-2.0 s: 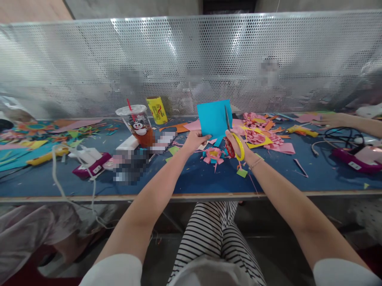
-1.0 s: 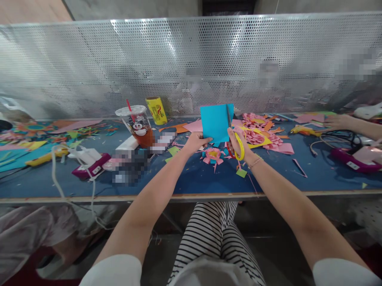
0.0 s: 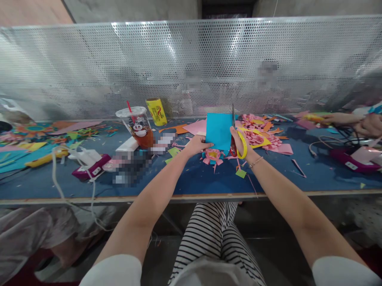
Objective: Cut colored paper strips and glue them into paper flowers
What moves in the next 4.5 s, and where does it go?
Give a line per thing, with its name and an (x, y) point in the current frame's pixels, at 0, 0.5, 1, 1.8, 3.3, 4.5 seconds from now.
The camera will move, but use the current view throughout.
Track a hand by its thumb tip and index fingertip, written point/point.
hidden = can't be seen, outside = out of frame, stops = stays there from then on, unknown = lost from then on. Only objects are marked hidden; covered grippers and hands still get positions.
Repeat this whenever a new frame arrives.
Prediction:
blue paper sheet: (219, 130) (206, 122) (197, 115) (201, 116) (204, 117) (207, 118)
yellow-handled scissors: (237, 135) (240, 133) (236, 132) (225, 141) stops
left hand: (215, 146)/(208, 149) (206, 133)/(202, 135) (202, 130)/(199, 132) (206, 131)/(203, 132) (207, 133)/(203, 140) (209, 134)/(204, 141)
right hand: (232, 129)/(234, 140) (236, 125)/(234, 133) (225, 136)/(229, 136) (217, 141)/(222, 142) (218, 138)/(224, 145) (219, 137)/(224, 145)

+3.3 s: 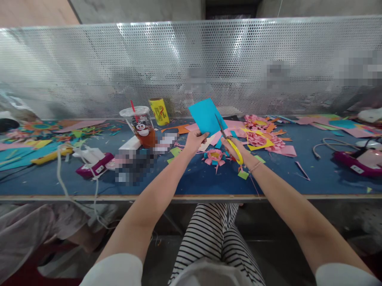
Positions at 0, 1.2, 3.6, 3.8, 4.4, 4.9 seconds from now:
blue paper sheet: (207, 117) (210, 118) (217, 123) stops
left hand: (209, 134)/(205, 140) (211, 135)/(207, 141) (215, 139)/(209, 145) (216, 142)/(209, 147) stops

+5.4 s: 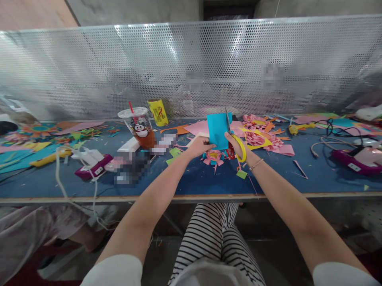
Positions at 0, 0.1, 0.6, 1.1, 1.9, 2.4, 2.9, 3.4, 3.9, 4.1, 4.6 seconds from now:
blue paper sheet: (218, 130) (218, 130) (219, 131) (221, 133) (192, 115) (197, 118) (201, 118) (200, 117) (202, 117) stops
yellow-handled scissors: (232, 137) (232, 137) (233, 137) (236, 136) (226, 142) stops
left hand: (217, 147)/(207, 150) (217, 147)/(208, 150) (217, 147)/(208, 150) (218, 149)/(209, 150) (201, 129)/(197, 131) (206, 131)/(202, 132) (209, 133)/(204, 135) (208, 132)/(205, 134) (208, 132)/(205, 136) (211, 133)/(208, 137) (205, 129)/(204, 132)

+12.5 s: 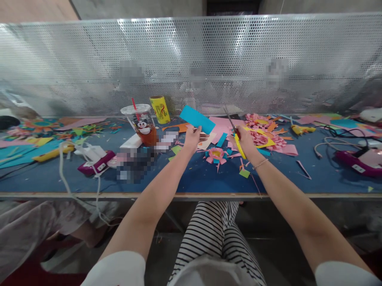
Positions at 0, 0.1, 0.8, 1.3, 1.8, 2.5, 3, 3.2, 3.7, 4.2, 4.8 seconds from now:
blue paper sheet: (198, 120) (194, 118) (198, 138) (199, 139) (203, 133) (197, 138) stops
yellow-handled scissors: (236, 135) (233, 136) (246, 143) (253, 134) (258, 128) (245, 133) (242, 132) (246, 131) (239, 140) (247, 146) (261, 146)
blue paper strip: (222, 140) (222, 140) (222, 140) (222, 140) (222, 140) (223, 139) (218, 140) (217, 128) (214, 129) (213, 128) (222, 141)
blue paper strip: (264, 153) (264, 153) (255, 148) (251, 145) (248, 138) (231, 135) (229, 137) hidden hidden hidden hidden
yellow paper offcut: (261, 138) (261, 138) (261, 138) (261, 138) (261, 138) (240, 147) (231, 144) (231, 143) (232, 144) (243, 147) hidden
left hand: (203, 125)/(200, 129) (200, 124)/(197, 127) (197, 142)/(195, 141) (198, 137)/(197, 135) (208, 135)/(207, 131) (223, 143)/(223, 137) (218, 138)/(217, 140) (215, 135)/(214, 137) (212, 136)/(211, 138) (213, 137)/(211, 137) (218, 141)/(219, 141)
right hand: (230, 138)/(232, 134) (229, 139)/(230, 134) (248, 143)/(248, 140) (255, 135)/(252, 134) (252, 131)/(253, 128) (232, 133)/(238, 132) (232, 132)/(237, 129) (236, 131)/(241, 129) (235, 141)/(238, 140) (247, 144)/(250, 141) (224, 144)/(221, 133)

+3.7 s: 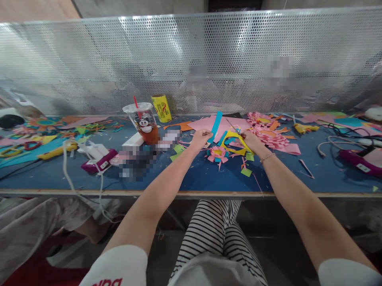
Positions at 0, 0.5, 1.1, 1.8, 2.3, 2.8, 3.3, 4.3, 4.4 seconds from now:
yellow-handled scissors: (241, 138) (249, 144) (264, 144) stops
pink and blue paper flower: (218, 154) (218, 154) (218, 154) (218, 152) (220, 157) (220, 139) (222, 139) (224, 140) (224, 142)
blue paper strip: (215, 127) (215, 127) (223, 140) (224, 138) (224, 138) hidden hidden hidden hidden
blue paper strip: hidden hidden hidden (231, 139) (231, 139) (235, 134) stops
yellow paper offcut: (234, 143) (244, 145) hidden hidden hidden hidden hidden hidden hidden
left hand: (214, 134)/(212, 136) (214, 136)/(212, 135) (220, 140)/(221, 140) (222, 147)/(218, 145) (223, 155)/(221, 144) (222, 138)/(216, 137) unknown
right hand: (236, 140)/(239, 138) (248, 143)/(251, 140) (226, 142)/(222, 131) (228, 135)/(231, 138) (229, 133)/(231, 137) (238, 126)/(239, 132) (231, 130)/(234, 135) (236, 130)/(240, 131) (235, 130)/(238, 132)

